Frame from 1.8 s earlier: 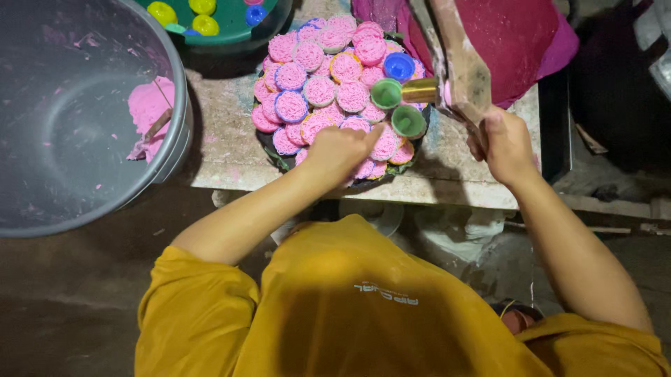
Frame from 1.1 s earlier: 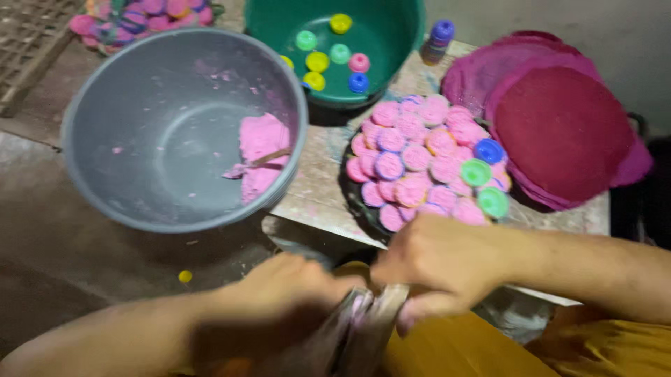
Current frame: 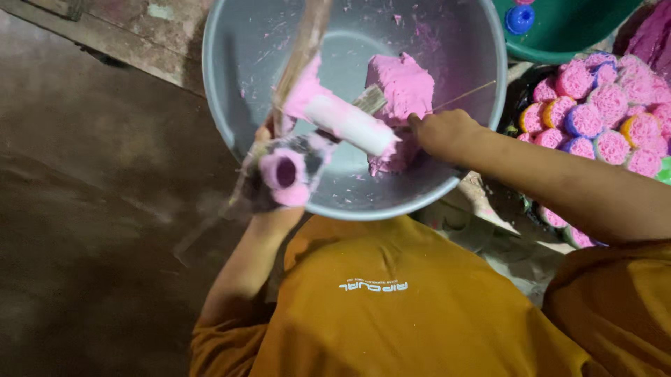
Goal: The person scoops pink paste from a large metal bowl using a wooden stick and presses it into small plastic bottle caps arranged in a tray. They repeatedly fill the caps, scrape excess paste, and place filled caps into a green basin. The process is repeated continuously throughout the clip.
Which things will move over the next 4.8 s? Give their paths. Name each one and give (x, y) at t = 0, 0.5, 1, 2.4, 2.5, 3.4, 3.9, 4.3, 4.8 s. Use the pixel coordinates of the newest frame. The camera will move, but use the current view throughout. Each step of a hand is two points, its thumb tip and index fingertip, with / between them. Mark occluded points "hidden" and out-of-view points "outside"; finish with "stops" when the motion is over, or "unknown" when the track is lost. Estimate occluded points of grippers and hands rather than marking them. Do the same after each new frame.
wooden dough press with brass nozzle: (299, 141) (307, 144) (305, 150) (308, 88) (312, 82) (312, 55) (361, 96) (314, 90) (305, 80)
paste-covered wooden stick: (404, 128) (417, 148) (431, 170) (385, 118) (371, 104) (367, 69) (385, 115) (396, 137) (372, 121)
left hand: (318, 163)/(297, 133) (320, 141)/(286, 114) (321, 144)/(284, 119) (340, 111)/(330, 82) (341, 103)/(325, 73) (328, 91)/(303, 48) (355, 121)/(348, 66) (345, 128)/(337, 88) (329, 111)/(313, 67)
right hand: (420, 130)/(414, 119) (427, 147)/(429, 146) (484, 175)/(472, 176) (479, 158)/(459, 131) (443, 148)/(424, 125) (414, 123)/(399, 91) (422, 140)/(404, 123) (509, 177)/(472, 138) (471, 166)/(446, 135)

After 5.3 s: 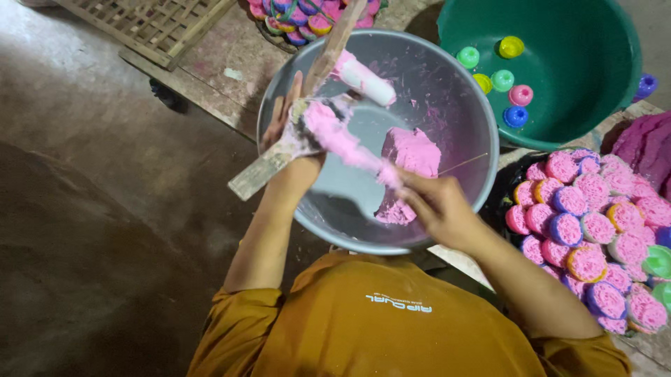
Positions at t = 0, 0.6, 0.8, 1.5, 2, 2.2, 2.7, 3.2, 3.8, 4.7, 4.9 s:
wooden dough press with brass nozzle: (318, 105) (298, 90) (453, 174) (638, 345) outside outside outside outside outside outside outside
paste-covered wooden stick: (362, 157) (406, 168) (412, 173) (443, 194) stops
round dark tray of paste-filled molds: (587, 236) (587, 236) (587, 236) (587, 236) (587, 236) (568, 229) (566, 226) (566, 227) (650, 244) stops
left hand: (336, 130)/(321, 96) (313, 138)/(312, 128) (407, 220)/(419, 218) (626, 367)/(640, 346) (521, 249)/(507, 211) (490, 265)/(473, 226) (485, 213)/(491, 176) (500, 169)/(511, 160) outside outside outside
right hand: (400, 188)/(388, 160) (436, 186)/(430, 150) (506, 191)/(509, 126) outside outside outside outside outside outside outside outside

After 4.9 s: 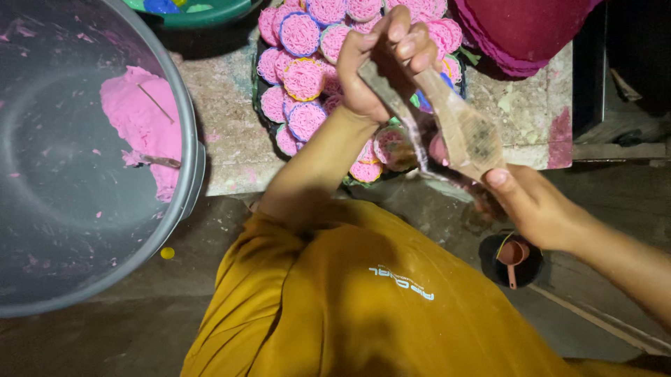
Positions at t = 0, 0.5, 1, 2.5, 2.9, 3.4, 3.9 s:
wooden dough press with brass nozzle: (446, 134) (453, 127) (464, 111) (435, 64) (426, 68) (419, 64) (450, 52)
left hand: (371, 34)/(391, 39) (379, 22)/(398, 30) outside/(422, 17) outside/(347, 3) outside/(341, 6) outside (364, 11)/(402, 47)
right hand: (493, 169)/(477, 197) (496, 162)/(488, 198) (509, 154)/(498, 177) (477, 74)/(486, 112) (469, 75)/(479, 117) (466, 73)/(470, 102) (503, 76)/(505, 118)

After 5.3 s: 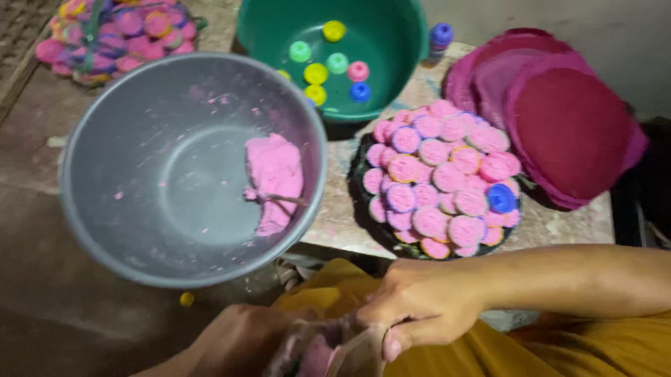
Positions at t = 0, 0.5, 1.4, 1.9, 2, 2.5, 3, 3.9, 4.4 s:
wooden dough press with brass nozzle: (325, 351) (191, 234) (180, 239) (120, 208) (154, 208) (149, 209) (131, 188) (61, 163) (87, 143)
paste-covered wooden stick: (277, 198) (282, 207) (289, 221) (271, 220) (243, 222) (157, 220) (123, 213) (81, 163) (152, 141)
left hand: (292, 344)/(312, 326) (205, 286)/(214, 265) (224, 240)/(215, 220) (134, 212)/(97, 182) (152, 214)/(122, 176) (170, 227)/(167, 213) (157, 206)/(121, 162) (113, 176)/(41, 139) (113, 154)/(46, 124)
right hand: (393, 352)/(400, 334) (253, 161)/(233, 158) (308, 228)/(315, 222) (296, 209)/(291, 209) (271, 200)/(261, 199) (211, 232)/(160, 214) (170, 227)/(135, 201) (167, 188)/(105, 154) (195, 174)/(169, 147)

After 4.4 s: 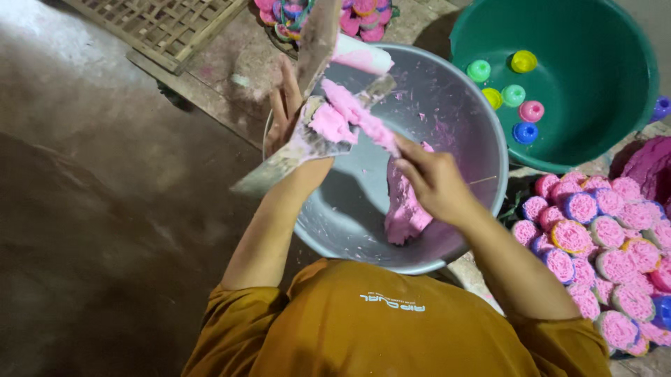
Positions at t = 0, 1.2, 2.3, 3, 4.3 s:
wooden dough press with brass nozzle: (320, 105) (592, 373) outside outside outside
paste-covered wooden stick: (367, 121) (443, 222) stops
left hand: (330, 121)/(304, 78) (555, 361)/(565, 332) outside (667, 218)/outside outside
right hand: (397, 168)/(388, 135) outside outside outside outside

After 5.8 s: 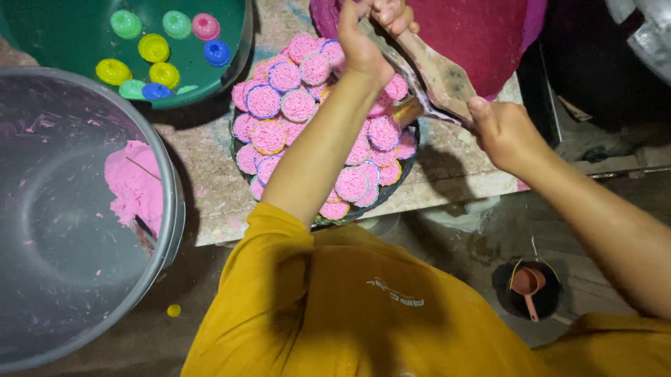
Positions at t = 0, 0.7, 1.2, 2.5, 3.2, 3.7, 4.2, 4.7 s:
wooden dough press with brass nozzle: (432, 84) (498, 94) (452, 158) (323, 152) hidden hidden hidden hidden
yellow plastic mold: hidden hidden hidden outside outside (48, 14) (62, 114) (97, 121)
yellow plastic mold: (153, 48) (153, 48) (153, 48) (153, 48) (137, 43) (125, 39) (145, 124) (166, 112)
pink plastic mold: (206, 26) (206, 26) (206, 26) (206, 26) (206, 26) (206, 26) (205, 28) (169, 26)
blue plastic mold: (217, 52) (217, 52) (217, 52) (217, 52) (217, 52) (217, 52) (217, 52) (169, 56)
left hand: outside/(377, 11) (335, 138)/(338, 90) (61, 134)/(40, 116) outside (33, 165)/(22, 132) (47, 18)/(72, 11) (67, 106)/(90, 88) (106, 112)/(102, 89)
right hand: (475, 101)/(481, 141) (500, 139)/(485, 153) (461, 186)/(487, 186) (175, 60)/(163, 37) (134, 1)/outside (98, 9)/outside (201, 65)/(185, 21) (163, 65)/(138, 39)

